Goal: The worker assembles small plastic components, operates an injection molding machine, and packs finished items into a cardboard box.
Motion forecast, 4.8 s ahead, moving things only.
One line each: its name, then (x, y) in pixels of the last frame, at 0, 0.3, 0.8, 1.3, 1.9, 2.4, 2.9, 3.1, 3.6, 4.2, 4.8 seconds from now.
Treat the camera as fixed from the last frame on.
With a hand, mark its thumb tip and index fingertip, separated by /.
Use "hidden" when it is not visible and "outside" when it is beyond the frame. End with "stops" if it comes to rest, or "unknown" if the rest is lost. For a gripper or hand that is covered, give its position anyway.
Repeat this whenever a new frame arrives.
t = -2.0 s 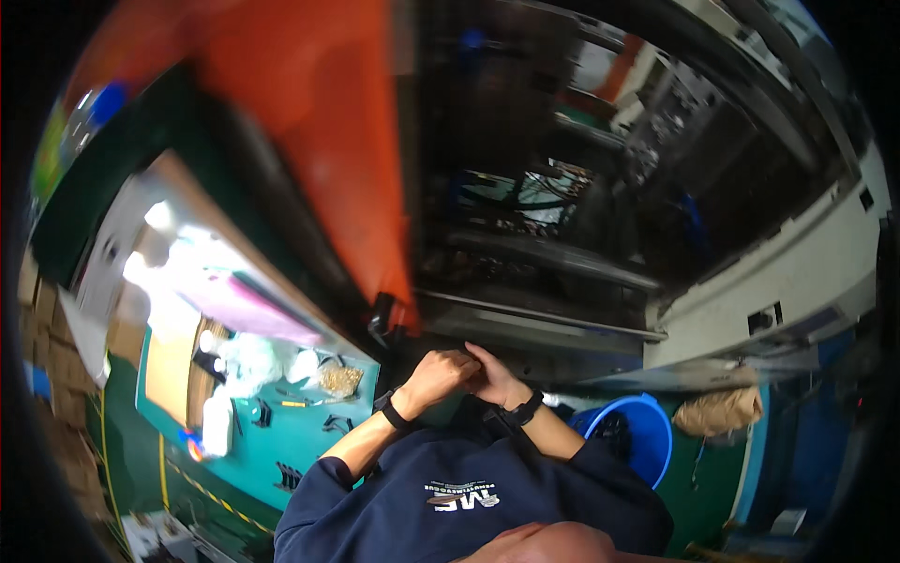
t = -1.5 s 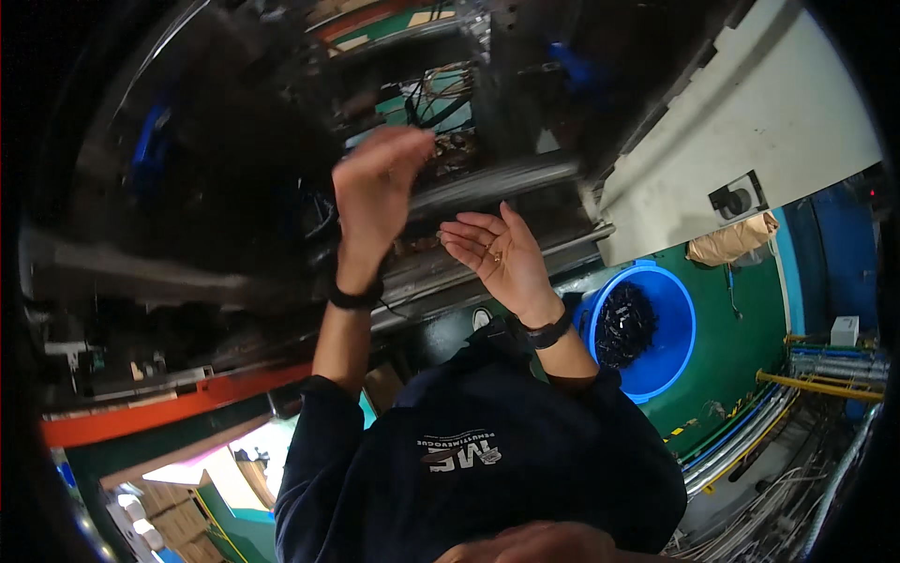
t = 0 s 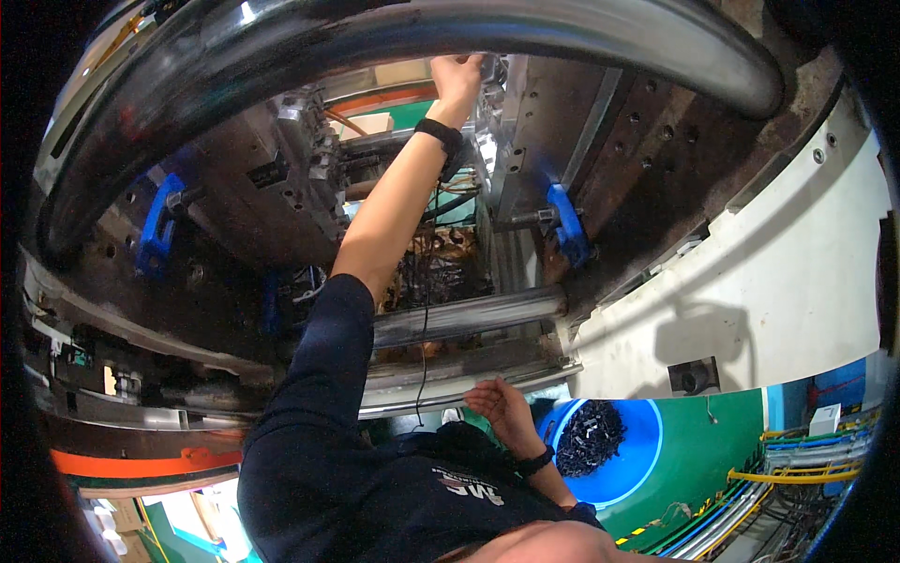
handful of small brass inserts: (495, 404) (498, 406) hidden hidden (523, 354) (538, 375) (535, 373) (534, 374) (524, 375) (521, 369) (519, 364)
left hand: (481, 52)/(476, 53) (478, 56)/(474, 55) (463, 78)/(467, 60) (512, 339)/(523, 332) (482, 135)/(484, 127) (485, 60)/(485, 61) (488, 63)/(488, 63) (488, 61)/(488, 61) (488, 76)/(481, 70) (506, 341)/(510, 333) (463, 119)/(465, 121)
right hand: (500, 378)/(477, 385) (504, 379)/(482, 386) (505, 371)/(482, 378) (556, 293)/(520, 282) (538, 314)/(511, 311) (553, 333)/(529, 328) (550, 330)/(524, 328) (547, 331)/(521, 329) (535, 331)/(509, 331) (537, 295)/(506, 291) (532, 327)/(506, 327)

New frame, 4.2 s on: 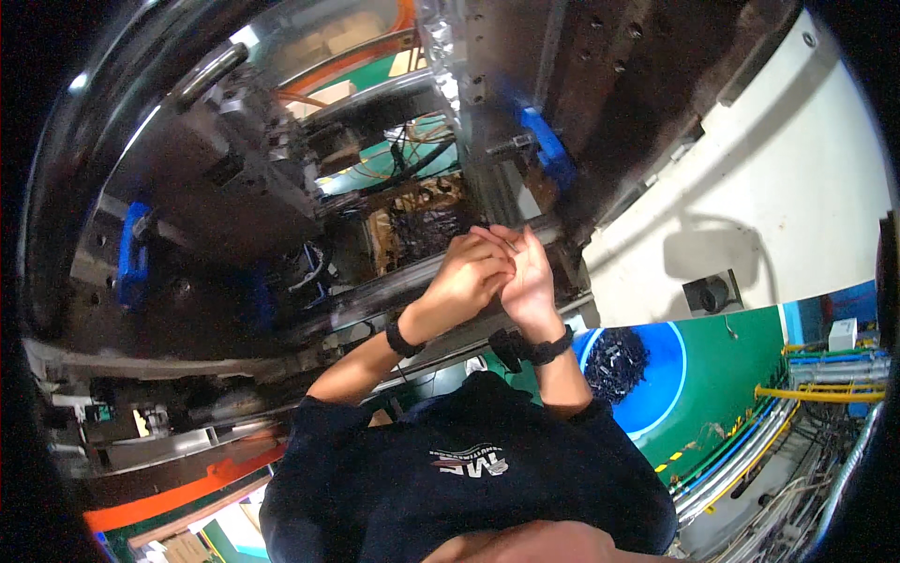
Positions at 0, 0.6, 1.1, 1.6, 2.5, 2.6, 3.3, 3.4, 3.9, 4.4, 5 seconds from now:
left hand: (507, 280)/(510, 271) (417, 63)/(419, 64) (426, 37)/(420, 35) (425, 36)/(418, 34) (425, 39)/(421, 32) (425, 40)/(420, 31) (499, 257)/(503, 246) (501, 268)/(506, 257) (480, 216)/(479, 211) (436, 51)/(434, 52) (437, 49)/(436, 51)
right hand: (531, 227)/(497, 228) (532, 261)/(505, 266) (540, 285)/(518, 291) (533, 284)/(510, 292) (534, 284)/(512, 292) (533, 284)/(511, 292) (539, 232)/(506, 230) (533, 226)/(499, 223) (527, 235)/(498, 232) (537, 263)/(511, 265) (534, 263)/(509, 267)

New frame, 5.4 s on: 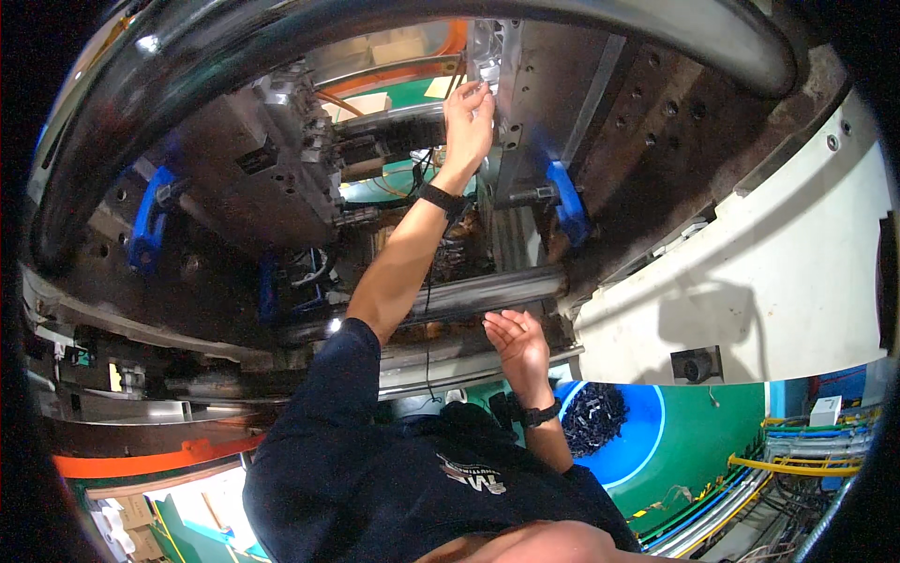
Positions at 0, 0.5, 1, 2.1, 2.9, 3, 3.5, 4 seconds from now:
orange sliding machine door: (155, 460) (155, 460) (155, 460) (330, 455) (408, 371) (399, 376) (327, 480) (327, 480)
left hand: (490, 97)/(490, 90) (417, 251)/(416, 248) (314, 492)/(305, 495) (336, 554)/(337, 555) (338, 551)/(337, 554) (337, 546)/(337, 548) (330, 491)/(324, 493) (334, 484)/(329, 486)
right hand: (530, 312)/(505, 312) (502, 322)/(481, 322) (286, 472)/(281, 460) (398, 430)/(401, 424) (584, 364)/(589, 362) (583, 379)/(602, 368) (333, 481)/(327, 478) (308, 463)/(307, 462)

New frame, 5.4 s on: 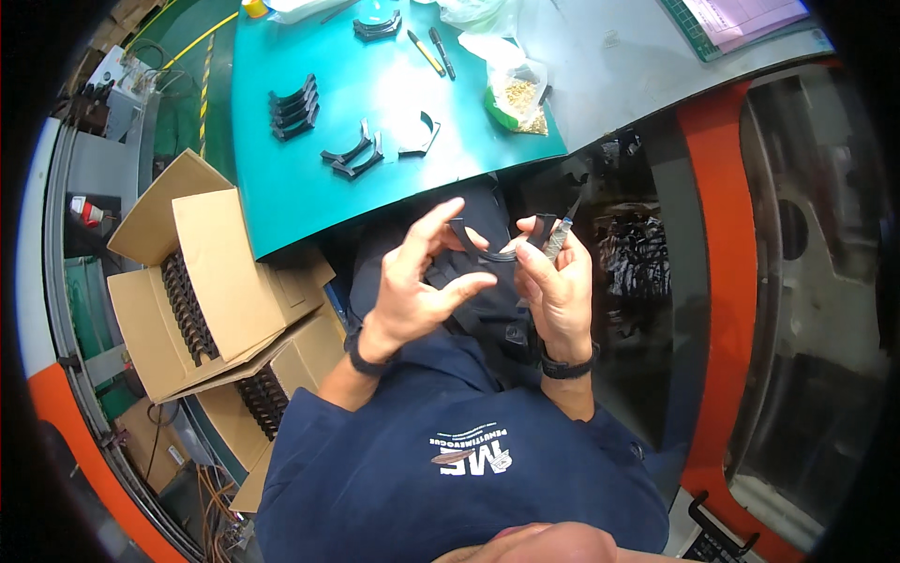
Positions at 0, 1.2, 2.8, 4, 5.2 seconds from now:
metal trimming knife: (561, 232) (561, 257) (533, 263) (556, 246) (500, 266)
black curved plastic clamp: (499, 252) (484, 247) (481, 234) (494, 229) (436, 238)
left hand: (493, 283)/(461, 198) (474, 262)/(438, 197) (447, 230)/(460, 207) (492, 251)/(489, 227) (455, 253)/(463, 248)
right hand: (519, 245)/(523, 220) (504, 263)/(530, 212) (484, 266)/(484, 250) (486, 254)/(506, 233) (478, 273)/(505, 254)

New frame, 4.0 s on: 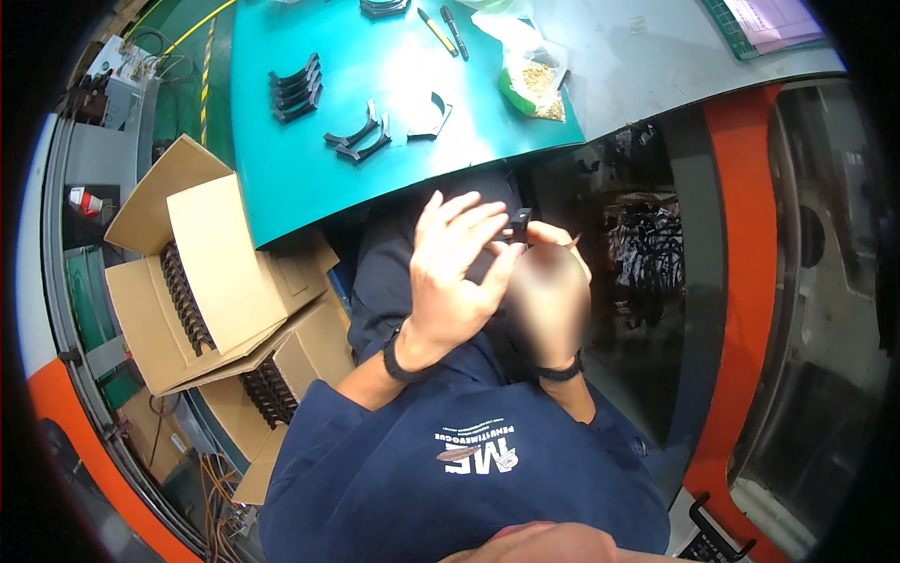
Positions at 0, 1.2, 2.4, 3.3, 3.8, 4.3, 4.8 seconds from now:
metal trimming knife: (575, 242) (518, 265) (511, 257) (526, 253) (548, 250) (564, 248) (569, 244)
black curved plastic clamp: (516, 227) (465, 246) (465, 239) (455, 234) (407, 26) (401, 6) (389, 17)
black curved plastic clamp: (437, 120) (437, 120) (437, 120) (437, 120) (437, 120) (437, 120) (521, 192)
left hand: (509, 246)/(506, 220) (471, 251)/(479, 244) (476, 247)/(478, 237) (451, 226)/(476, 228) (406, 32)/(401, 27) (397, 20)/(388, 13) (501, 209)/(506, 198)
right hand: (501, 248)/(522, 226) (495, 272)/(525, 252) (492, 267)/(518, 252) (526, 261)/(537, 257) (544, 263)/(548, 262) (554, 244)/(561, 241) (561, 212)/(560, 200)

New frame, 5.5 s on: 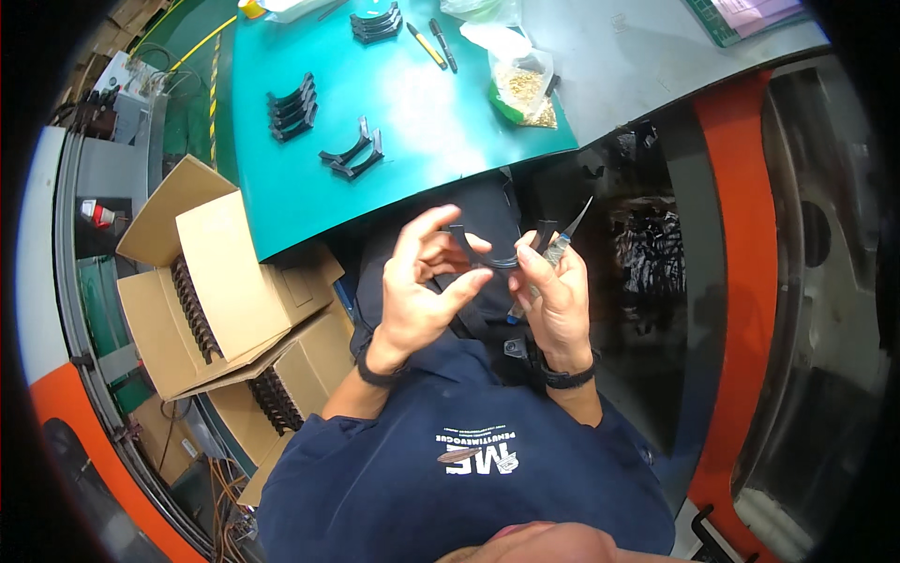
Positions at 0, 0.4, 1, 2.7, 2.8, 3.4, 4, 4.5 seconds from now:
metal trimming knife: (561, 242) (556, 251) (561, 240) (578, 247) (577, 248) (566, 244) (541, 255) (515, 265)
black curved plastic clamp: (499, 259) (499, 269) (492, 270) (493, 271) (492, 270) (501, 253) (488, 247) (431, 274)
left hand: (488, 275)/(453, 207) (471, 256)/(470, 233) (471, 262)/(469, 227) (479, 289)/(467, 248) (478, 286)/(462, 246) (483, 282)/(457, 250) (498, 263)/(494, 243) (456, 283)/(451, 272)
right hand: (525, 250)/(521, 247) (523, 252)/(520, 250) (526, 256)/(518, 261) (527, 256)/(515, 256) (527, 257)/(515, 256) (520, 256)/(507, 239) (480, 272)/(499, 245) (492, 276)/(513, 254)

